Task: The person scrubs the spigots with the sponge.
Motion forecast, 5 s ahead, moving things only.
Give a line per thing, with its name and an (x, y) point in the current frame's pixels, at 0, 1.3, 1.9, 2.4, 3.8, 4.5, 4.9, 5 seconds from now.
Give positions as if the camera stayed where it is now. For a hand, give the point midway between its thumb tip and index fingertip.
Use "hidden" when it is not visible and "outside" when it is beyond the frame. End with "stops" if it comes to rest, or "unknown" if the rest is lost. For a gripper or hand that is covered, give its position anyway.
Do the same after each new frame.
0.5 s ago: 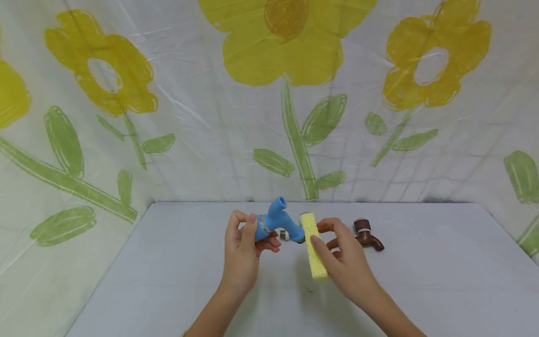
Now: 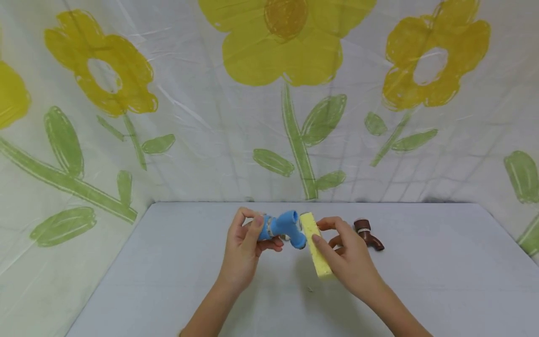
blue spigot: (283, 227) (292, 242) (292, 243) (296, 245) (291, 234) (288, 232) (288, 236) (284, 234)
yellow sponge: (316, 244) (309, 240) (309, 238) (314, 235) (320, 233) (326, 232) (325, 236) (326, 239)
left hand: (262, 217) (288, 227) (290, 228) (293, 229) (291, 231) (286, 236) (280, 232) (275, 225)
right hand: (310, 232) (307, 230) (309, 230) (313, 226) (323, 218) (327, 216) (324, 220) (322, 223)

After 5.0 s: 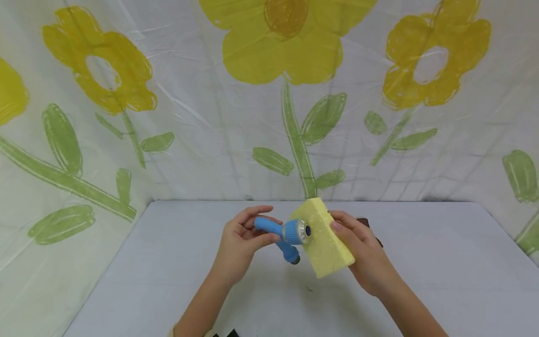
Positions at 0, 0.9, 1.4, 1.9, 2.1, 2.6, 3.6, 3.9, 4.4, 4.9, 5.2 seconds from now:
blue spigot: (284, 233) (277, 246) (277, 246) (277, 243) (277, 241) (273, 235) (280, 244) (282, 245) (278, 239) (283, 245) (279, 242)
yellow sponge: (325, 238) (319, 255) (319, 258) (318, 250) (315, 252) (314, 248) (316, 244) (321, 246) (316, 238) (321, 237) (321, 236)
left hand: (274, 224) (271, 232) (271, 234) (274, 236) (275, 235) (272, 230) (273, 233) (274, 236) (269, 229) (274, 234) (270, 230)
right hand: (321, 222) (310, 241) (308, 250) (304, 251) (303, 249) (302, 253) (311, 248) (311, 233) (316, 235) (314, 226) (315, 220)

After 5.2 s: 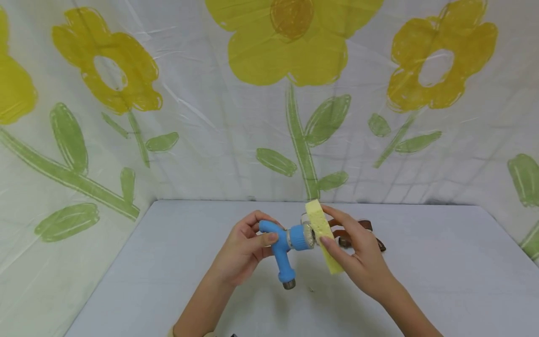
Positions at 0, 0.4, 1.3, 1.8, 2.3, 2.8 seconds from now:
blue spigot: (282, 242) (273, 232) (267, 237) (253, 224) (257, 225) hidden
yellow sponge: (324, 237) (328, 234) (390, 240) (415, 246) (415, 247) hidden
left hand: (274, 230) (265, 217) (265, 226) (260, 231) (258, 235) unknown
right hand: (319, 221) (322, 220) (382, 230) (405, 240) (408, 247) unknown

